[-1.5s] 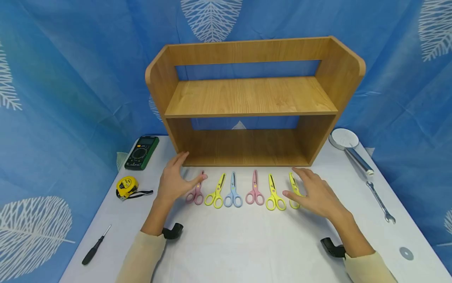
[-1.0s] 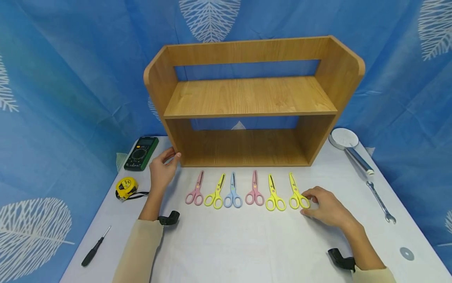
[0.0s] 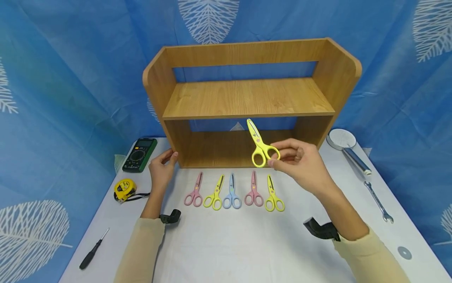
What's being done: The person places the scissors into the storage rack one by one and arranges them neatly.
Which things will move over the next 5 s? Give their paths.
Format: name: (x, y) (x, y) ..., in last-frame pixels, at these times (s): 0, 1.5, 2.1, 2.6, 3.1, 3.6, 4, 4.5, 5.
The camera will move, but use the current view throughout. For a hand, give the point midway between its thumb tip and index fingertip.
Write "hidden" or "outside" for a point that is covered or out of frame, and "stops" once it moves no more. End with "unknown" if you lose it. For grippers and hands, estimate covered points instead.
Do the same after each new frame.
yellow craft scissors: (261, 146) (185, 103) stops
yellow craft scissors: (273, 197) (273, 197) (273, 197) (273, 197) (273, 197) (276, 193) (273, 171) (238, 107) (212, 98)
right hand: (271, 155) (190, 106) (256, 142) (284, 182) (281, 202) (283, 201) (282, 177) (246, 113) (216, 99)

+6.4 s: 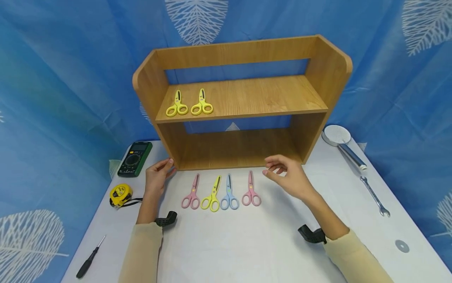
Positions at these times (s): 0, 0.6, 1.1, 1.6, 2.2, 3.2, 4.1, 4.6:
pink craft scissors: (251, 192) (251, 192) (252, 191) (257, 183) (243, 115) (225, 102) stops
right hand: (265, 167) (257, 199) (258, 200) (265, 190) (252, 121) (232, 103) (249, 166) (236, 198)

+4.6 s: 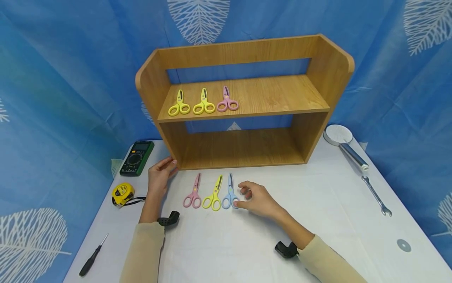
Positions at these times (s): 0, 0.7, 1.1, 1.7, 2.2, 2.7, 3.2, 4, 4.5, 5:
light blue craft scissors: (230, 194) (234, 193) (242, 180) (260, 103) (249, 98) stops
yellow craft scissors: (215, 196) (215, 196) (215, 196) (215, 196) (215, 196) (215, 196) (215, 196) (215, 196) (218, 194) (233, 182)
right hand: (238, 197) (239, 198) (248, 186) (266, 109) (255, 99) (257, 100) (243, 160) (216, 206) (221, 204) (241, 188)

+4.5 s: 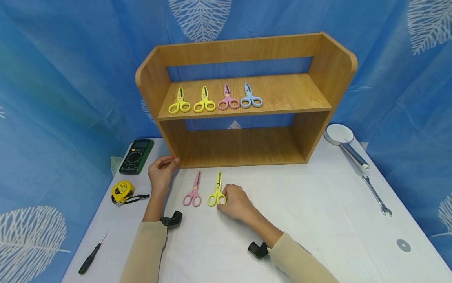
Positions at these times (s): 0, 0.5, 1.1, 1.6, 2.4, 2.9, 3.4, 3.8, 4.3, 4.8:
yellow craft scissors: (218, 193) (234, 181) (281, 100) (274, 95) stops
pink craft scissors: (194, 192) (194, 192) (194, 192) (194, 192) (194, 192) (194, 192) (194, 192) (194, 192) (198, 190) (217, 180)
right hand: (221, 203) (242, 188) (291, 105) (283, 95) (254, 142) (213, 184) (199, 199) (195, 202) (202, 198) (225, 184)

